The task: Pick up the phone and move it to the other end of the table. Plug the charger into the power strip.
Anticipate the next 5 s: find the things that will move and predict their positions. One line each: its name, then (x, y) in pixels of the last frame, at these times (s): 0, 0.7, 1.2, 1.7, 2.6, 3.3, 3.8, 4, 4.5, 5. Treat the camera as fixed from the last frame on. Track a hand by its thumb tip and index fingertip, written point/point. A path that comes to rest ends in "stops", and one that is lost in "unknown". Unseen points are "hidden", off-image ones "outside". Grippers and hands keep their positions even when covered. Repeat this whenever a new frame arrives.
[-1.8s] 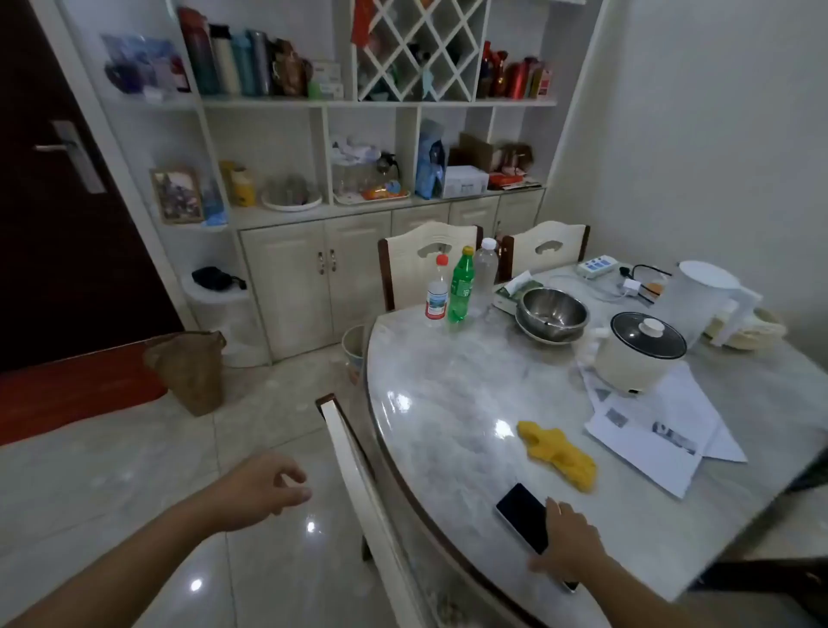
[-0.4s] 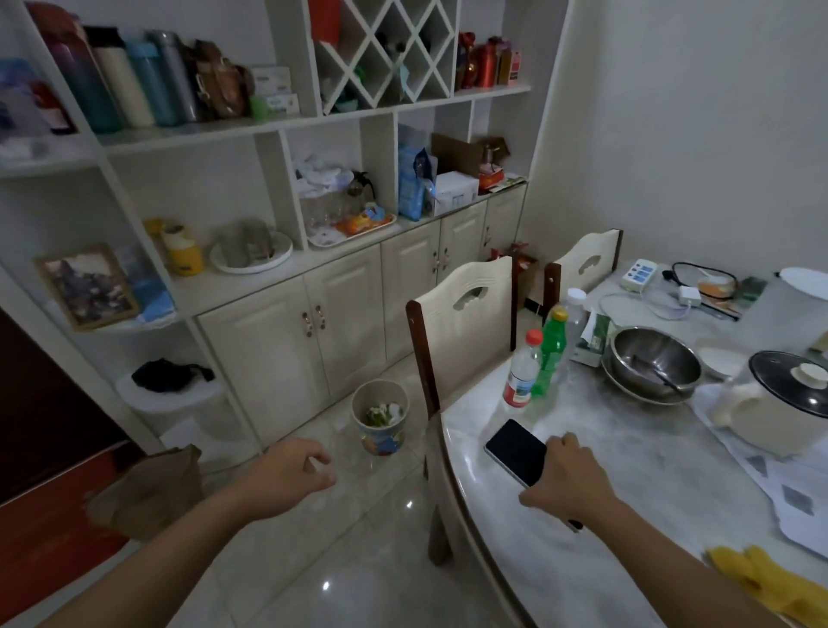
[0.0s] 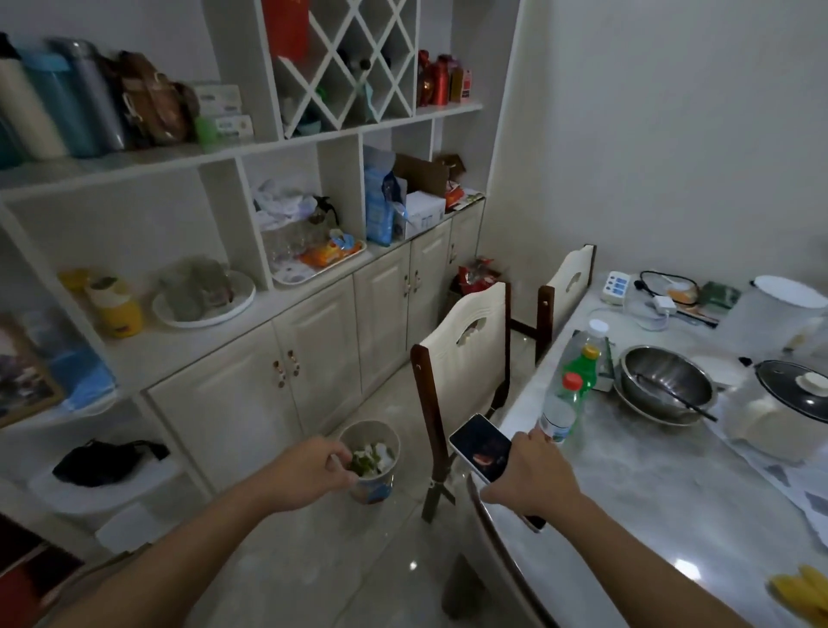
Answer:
black smartphone: (486, 453) (399, 284) (402, 233) (433, 210) (505, 207) (586, 214) (620, 238) (632, 262) (651, 315) (654, 324)
left hand: (358, 472)/(354, 458) (342, 311)/(345, 304) (374, 250)/(378, 246) (416, 225)/(423, 225) (490, 214)/(497, 215) (575, 214)/(580, 218) (607, 227)/(616, 232) (618, 238)/(626, 246) (638, 259)/(645, 266) (656, 276)/(665, 283)
right hand: (475, 487)/(508, 451) (387, 304)/(417, 287) (393, 245)/(416, 236) (420, 219)/(443, 215) (489, 211)/(515, 211) (570, 217)/(596, 220) (603, 236)/(621, 244) (617, 255)/(629, 268) (643, 301)/(647, 319) (647, 312)/(652, 331)

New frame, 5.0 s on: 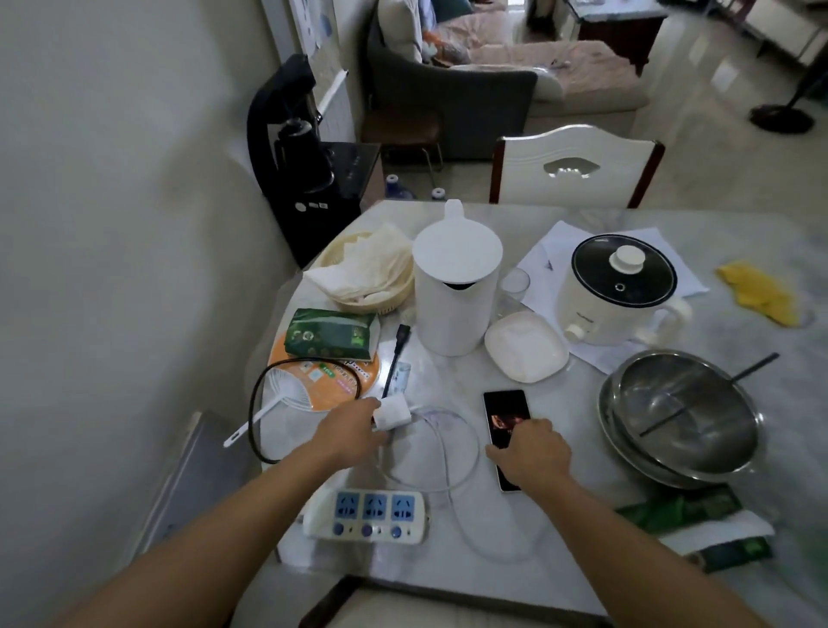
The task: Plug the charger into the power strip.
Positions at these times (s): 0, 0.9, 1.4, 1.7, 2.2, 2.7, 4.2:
white charger plug: (392, 413) (384, 431) (379, 442) (375, 451) (381, 475) (390, 489) (399, 496)
white charging cable: (446, 466) (440, 451) (432, 444) (430, 439) (428, 438) (436, 443) (435, 434)
left hand: (388, 433)/(382, 414) (393, 430)/(377, 399) (394, 458)/(373, 430) (390, 455)/(371, 441) (392, 461)/(372, 458) (389, 488)/(390, 478) (417, 511)/(395, 495)
right hand: (490, 442)/(528, 430) (399, 528)/(427, 490) (389, 532)/(406, 503) (386, 530)/(406, 496) (439, 513)/(447, 496) (446, 504)/(449, 491) (440, 489)/(433, 477)

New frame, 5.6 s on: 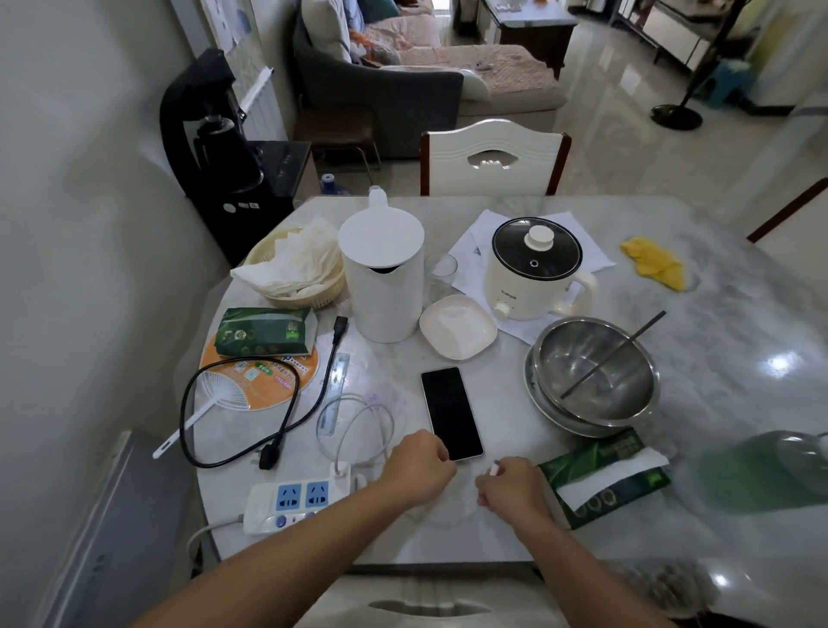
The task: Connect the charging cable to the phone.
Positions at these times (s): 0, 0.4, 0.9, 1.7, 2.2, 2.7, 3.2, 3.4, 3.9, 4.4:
white charging cable: (382, 434) (469, 509) (479, 501) (487, 511) stops
left hand: (447, 463)/(445, 475) (476, 426)/(437, 424) (475, 414)/(441, 418) (454, 412)/(453, 415) (449, 413)/(450, 414) (452, 415)/(451, 416) stops
right hand: (482, 482)/(481, 491) (483, 471)/(476, 487) (480, 469)/(473, 480) (488, 467)/(472, 477) (479, 469)/(464, 478) (485, 470)/(470, 476) (483, 466)/(471, 476) stops

